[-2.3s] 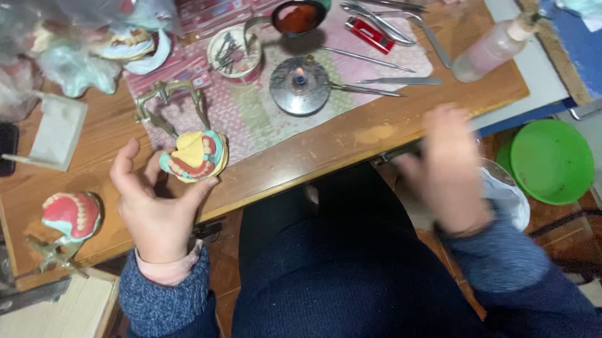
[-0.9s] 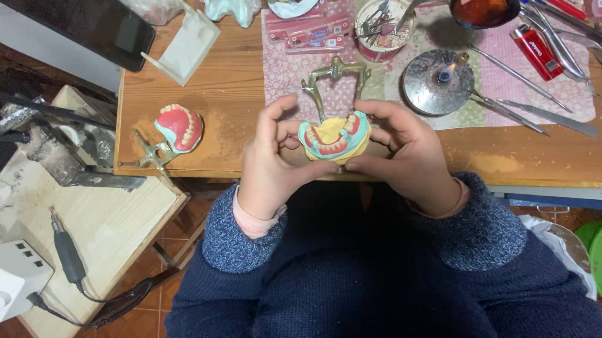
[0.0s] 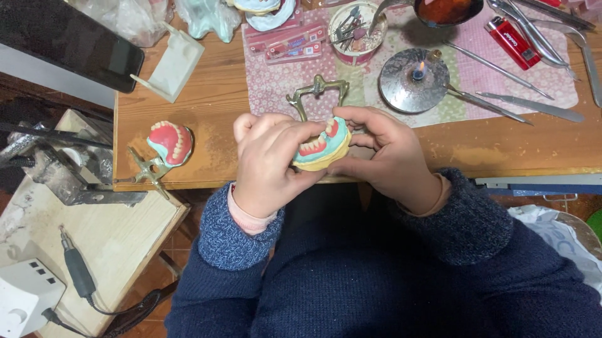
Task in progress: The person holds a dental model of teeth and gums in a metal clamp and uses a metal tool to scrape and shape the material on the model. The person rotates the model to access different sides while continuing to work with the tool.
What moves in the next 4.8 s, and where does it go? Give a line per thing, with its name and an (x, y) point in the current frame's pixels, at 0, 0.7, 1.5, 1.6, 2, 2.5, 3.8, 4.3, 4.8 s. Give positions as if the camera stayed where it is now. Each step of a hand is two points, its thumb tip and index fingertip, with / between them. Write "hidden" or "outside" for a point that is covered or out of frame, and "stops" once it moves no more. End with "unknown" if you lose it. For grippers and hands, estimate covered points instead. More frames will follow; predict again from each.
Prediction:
yellow and teal dental model in metal clamp: (322, 143) (320, 144) (319, 140) (318, 141) (319, 142) (319, 145) (309, 171) (303, 172) (300, 170)
left hand: (332, 166)/(323, 126) (331, 167)/(325, 128) (335, 163)/(319, 122) (335, 163)/(316, 120) (334, 165)/(320, 127) (327, 168)/(322, 131) (314, 197)/(303, 157) (312, 204)/(300, 162) (316, 194)/(296, 159)
right hand: (331, 169)/(334, 112) (330, 172)/(332, 116) (337, 164)/(344, 102) (337, 163)/(344, 100) (334, 167)/(342, 103) (329, 173)/(341, 103) (311, 216)/(342, 127) (306, 217)/(336, 136) (306, 216)/(341, 130)

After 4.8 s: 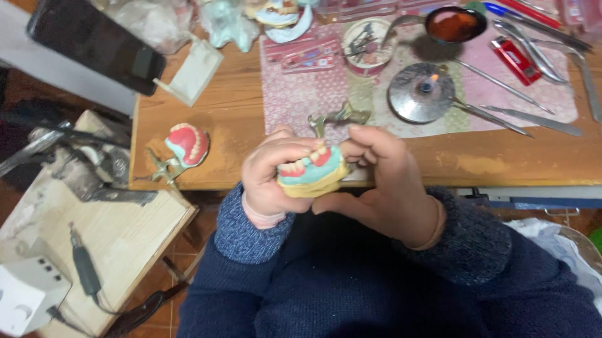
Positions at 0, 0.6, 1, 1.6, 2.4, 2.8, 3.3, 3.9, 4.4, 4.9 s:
yellow and teal dental model in metal clamp: (314, 167) (321, 158) (321, 161) (336, 150) (339, 149) (339, 150) (338, 151) (337, 154) stops
metal wax spatula tool: (491, 118) (498, 116) (499, 114) (485, 100) (508, 90) (540, 46) (516, 76) (475, 128) (419, 165) (415, 187)
left hand: (329, 191)/(313, 155) (326, 178)/(311, 133) (330, 181)/(315, 142) (354, 169)/(331, 129) (343, 171)/(335, 127) (345, 172)/(335, 130) (345, 176)/(332, 133) (344, 174)/(331, 137) stops
right hand: (319, 210)/(358, 128) (498, 126)/(513, 126) (518, 127)/(518, 133) (486, 100)/(478, 92) (530, 86)/(504, 87) (564, 40)/(535, 42) (554, 68)/(526, 76) (473, 122)/(469, 127) (436, 168)/(411, 162) (425, 189)/(410, 172)

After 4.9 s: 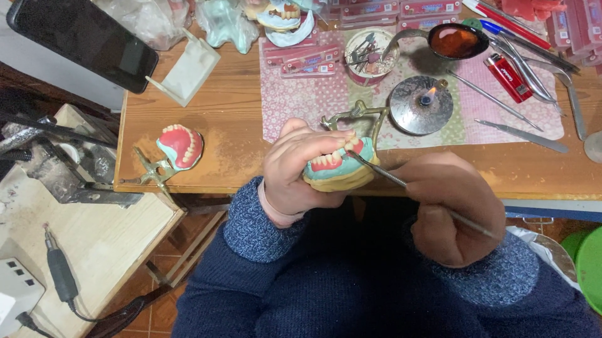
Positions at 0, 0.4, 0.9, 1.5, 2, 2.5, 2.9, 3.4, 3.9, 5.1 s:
yellow and teal dental model in metal clamp: (341, 161) (340, 161) (343, 162) (338, 163) (339, 162) (337, 162) (339, 164) (337, 163) (334, 165) (329, 158)
metal wax spatula tool: (425, 195) (505, 149) (529, 72) (424, 187) (423, 204) (442, 173) (460, 149) (531, 61) (527, 75) (409, 223)
left hand: (347, 184)/(342, 143) (348, 185)/(342, 147) (348, 186)/(342, 145) (346, 187)/(340, 146) (346, 184)/(340, 145) (346, 185)/(340, 146) (345, 187)/(342, 145) (348, 181)/(334, 147) (351, 179)/(325, 146) (341, 190)/(324, 139)
right hand: (433, 198)/(420, 181) (517, 154)/(510, 138) (545, 70)/(520, 79) (441, 189)/(418, 177) (419, 207)/(410, 195) (457, 178)/(439, 171) (460, 149)/(446, 154) (563, 55)/(536, 68) (566, 71)/(529, 82) (397, 224)/(387, 202)

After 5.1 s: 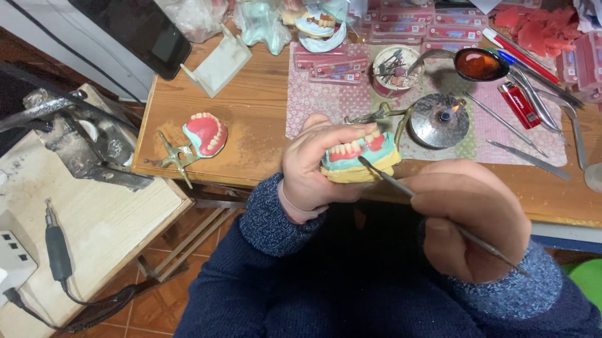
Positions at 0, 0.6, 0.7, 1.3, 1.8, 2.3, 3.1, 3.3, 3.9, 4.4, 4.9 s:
yellow and teal dental model in metal clamp: (361, 153) (368, 151) (372, 150) (374, 149) (374, 150) (371, 151) (375, 153) stops
metal wax spatula tool: (444, 217) (541, 87) (543, 89) (466, 139) (468, 160) (536, 111) (547, 106) (482, 145) (478, 146) (478, 146) (472, 153)
left hand: (366, 186)/(362, 133) (383, 173)/(380, 126) (381, 172)/(382, 125) (383, 170)/(383, 124) (383, 173)/(385, 128) (381, 176)/(381, 130) (383, 174)/(384, 131) (382, 176)/(384, 131) (376, 182)/(382, 133) stops
right hand: (432, 217)/(422, 196) (572, 85)/(548, 91) (570, 86)/(545, 92) (501, 127)/(471, 141) (478, 163)/(461, 160) (569, 116)/(536, 119) (581, 102)/(545, 110) (519, 133)/(487, 147) (494, 143)/(472, 150) (499, 144)/(477, 151) (508, 151)/(471, 154)

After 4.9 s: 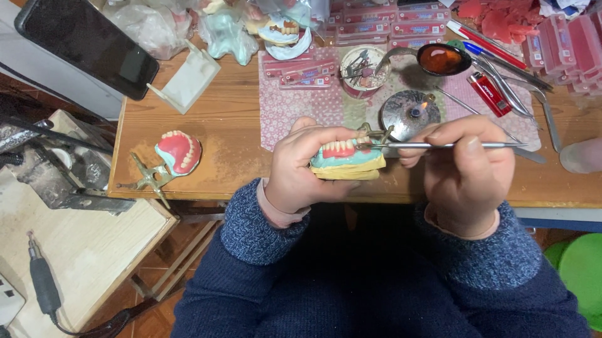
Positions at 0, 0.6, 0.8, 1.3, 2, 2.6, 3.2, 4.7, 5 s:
yellow and teal dental model in metal clamp: (348, 157) (346, 153) (347, 154) (347, 155) (353, 149) (352, 149) (347, 148) (369, 155) (367, 158)
metal wax spatula tool: (442, 146) (440, 164) (449, 167) (486, 141) (488, 114) (491, 114) (495, 115) (462, 141) (474, 150)
left hand: (354, 184)/(353, 133) (352, 179)/(352, 132) (352, 178)/(351, 129) (353, 179)/(353, 131) (362, 166)/(363, 130) (358, 168)/(362, 130) (345, 169)/(340, 133) (371, 174)/(373, 133) (370, 180)/(368, 136)
right hand: (474, 141)/(442, 147) (462, 165)/(432, 161) (466, 174)/(440, 166) (499, 140)/(476, 140) (522, 108)/(485, 116) (523, 108)/(489, 118) (527, 108)/(491, 119) (492, 128)/(463, 146) (488, 143)/(463, 151)

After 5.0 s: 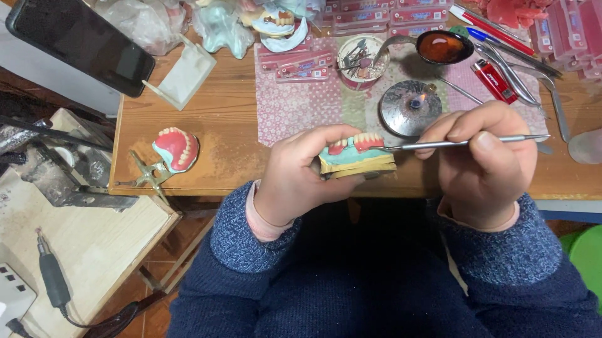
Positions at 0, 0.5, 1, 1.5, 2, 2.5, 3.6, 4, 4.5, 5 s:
yellow and teal dental model in metal clamp: (356, 154) (352, 152) (346, 148) (341, 146) (339, 146) (338, 148) (336, 151) (345, 150) (350, 152) (344, 149)
metal wax spatula tool: (467, 143) (510, 103) (506, 70) (430, 137) (415, 180) (399, 188) (438, 158) (458, 126) (450, 130) (539, 76)
left hand: (360, 176)/(356, 132) (359, 176)/(352, 130) (357, 161)/(345, 126) (348, 165)/(343, 123) (352, 165)/(340, 124) (351, 160)/(339, 126) (350, 165)/(338, 128) (355, 167)/(338, 128) (357, 170)/(346, 131) (355, 161)/(346, 128)
right hand: (481, 136)/(456, 144) (550, 102)/(510, 116) (538, 65)/(504, 75) (464, 126)/(430, 133) (421, 184)/(410, 168) (392, 191)/(385, 174) (447, 161)/(434, 156) (499, 113)/(468, 126) (484, 114)/(451, 126) (573, 63)/(535, 81)

